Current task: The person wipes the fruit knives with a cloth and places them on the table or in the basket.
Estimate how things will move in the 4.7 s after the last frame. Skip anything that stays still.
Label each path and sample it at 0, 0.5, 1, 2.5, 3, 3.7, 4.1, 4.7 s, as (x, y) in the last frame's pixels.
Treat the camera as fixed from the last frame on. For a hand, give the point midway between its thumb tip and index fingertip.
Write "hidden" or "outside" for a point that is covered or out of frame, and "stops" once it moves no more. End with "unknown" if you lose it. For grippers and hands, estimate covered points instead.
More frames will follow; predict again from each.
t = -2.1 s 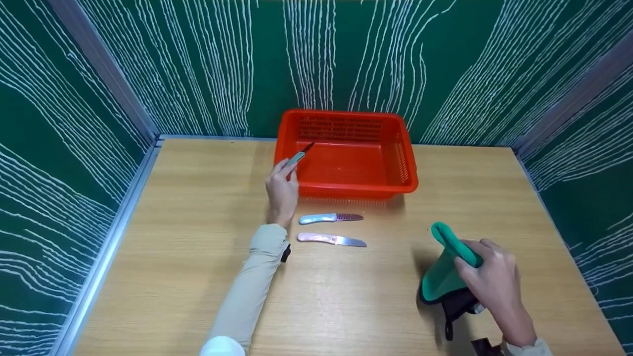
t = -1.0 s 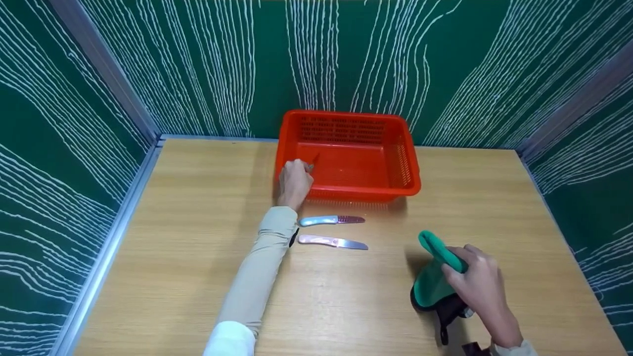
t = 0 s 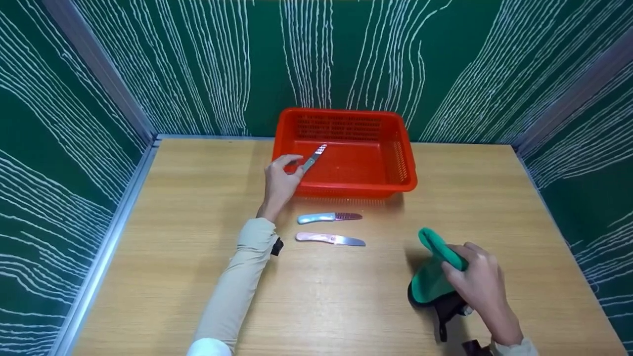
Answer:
left hand: (319, 161) (319, 172) (319, 189) (322, 234) (322, 235) (325, 235) (326, 232) (330, 235)

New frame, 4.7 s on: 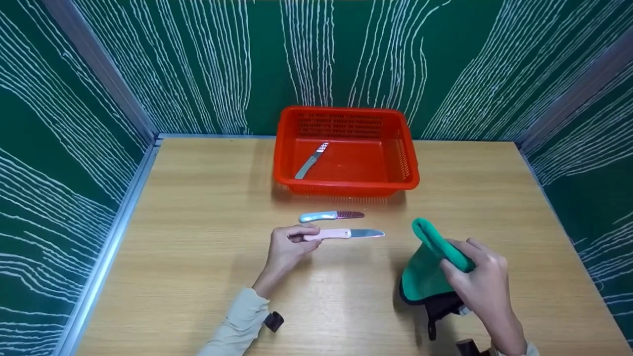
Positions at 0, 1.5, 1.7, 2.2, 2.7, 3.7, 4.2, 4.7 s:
pink-handled fruit knife: (343, 233) (362, 258) (363, 258) (356, 256) (350, 252) (356, 256) (356, 256) (350, 254)
green cloth with black trim: (429, 270) (403, 255) (402, 255) (397, 267) (412, 276) (396, 254) (395, 256) (402, 276)
left hand: (332, 234) (350, 268) (348, 268) (338, 263) (331, 259) (340, 261) (338, 261) (330, 260)
right hand: (460, 248) (395, 264) (396, 264) (410, 259) (438, 254) (391, 264) (395, 262) (423, 257)

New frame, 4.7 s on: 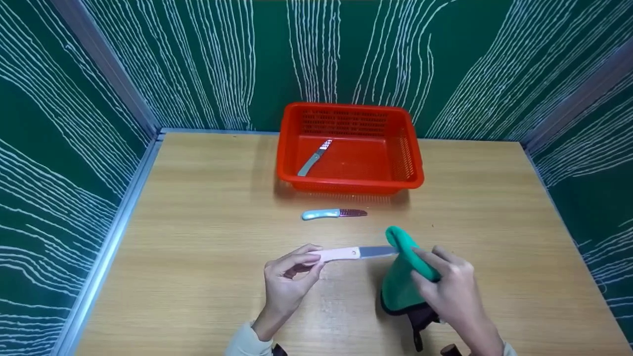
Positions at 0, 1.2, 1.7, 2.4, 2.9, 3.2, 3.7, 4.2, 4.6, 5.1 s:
green cloth with black trim: (405, 276) (396, 253) (393, 259) (407, 274) (402, 273) (392, 266) (391, 255) (390, 265) (399, 278) (408, 286)
right hand: (427, 257) (385, 262) (397, 260) (430, 255) (428, 254) (405, 258) (382, 267) (398, 263) (414, 261) (426, 263)

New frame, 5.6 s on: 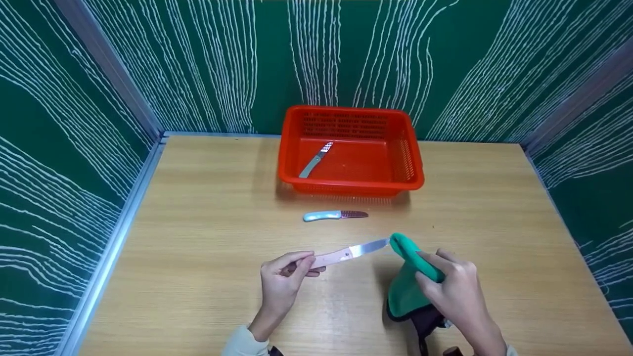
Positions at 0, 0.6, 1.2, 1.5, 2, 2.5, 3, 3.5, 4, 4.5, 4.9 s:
green cloth with black trim: (410, 283) (404, 269) (388, 257) (389, 258) (389, 271) (398, 280) (391, 276) (385, 257) (387, 261) (392, 278) (398, 274)
right hand: (433, 260) (431, 253) (380, 268) (381, 270) (398, 267) (419, 260) (414, 257) (379, 268) (391, 264) (411, 258) (422, 254)

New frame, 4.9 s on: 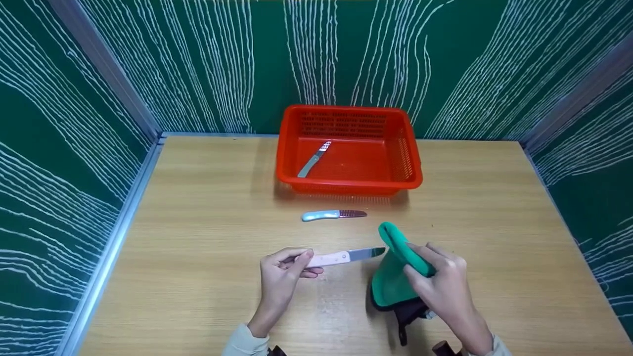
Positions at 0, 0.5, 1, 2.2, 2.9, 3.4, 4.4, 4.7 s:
pink-handled fruit knife: (343, 257) (350, 258) (346, 259) (342, 256) (344, 258) (344, 257) (332, 245) (329, 230)
green cloth with black trim: (397, 273) (383, 258) (381, 255) (385, 271) (383, 252) (382, 253) (387, 280) (389, 280)
left hand: (325, 251) (332, 251) (328, 250) (324, 249) (329, 249) (325, 250) (313, 244) (311, 237)
right hand: (420, 253) (387, 259) (378, 264) (407, 251) (369, 263) (379, 260) (409, 258) (412, 260)

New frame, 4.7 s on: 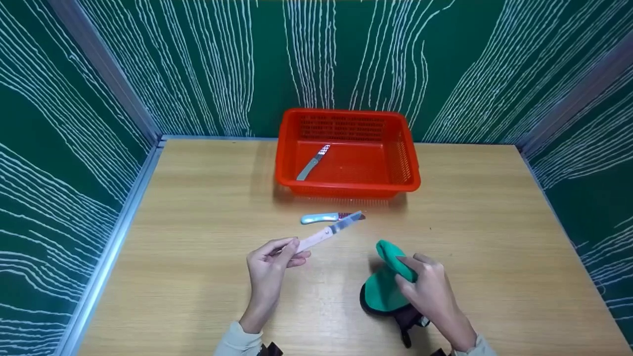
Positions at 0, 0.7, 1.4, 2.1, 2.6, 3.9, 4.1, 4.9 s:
pink-handled fruit knife: (327, 232) (311, 196) (314, 173) (328, 149) (329, 157) (335, 166) stops
green cloth with black trim: (387, 283) (390, 287) (391, 287) (391, 285) (390, 285) (391, 285) (394, 284) (400, 282)
left hand: (310, 239) (310, 210) (332, 191) (347, 173) (347, 175) (348, 159) (346, 161) (335, 198)
right hand: (410, 263) (414, 266) (414, 265) (413, 264) (411, 263) (416, 264) (419, 264) (428, 261)

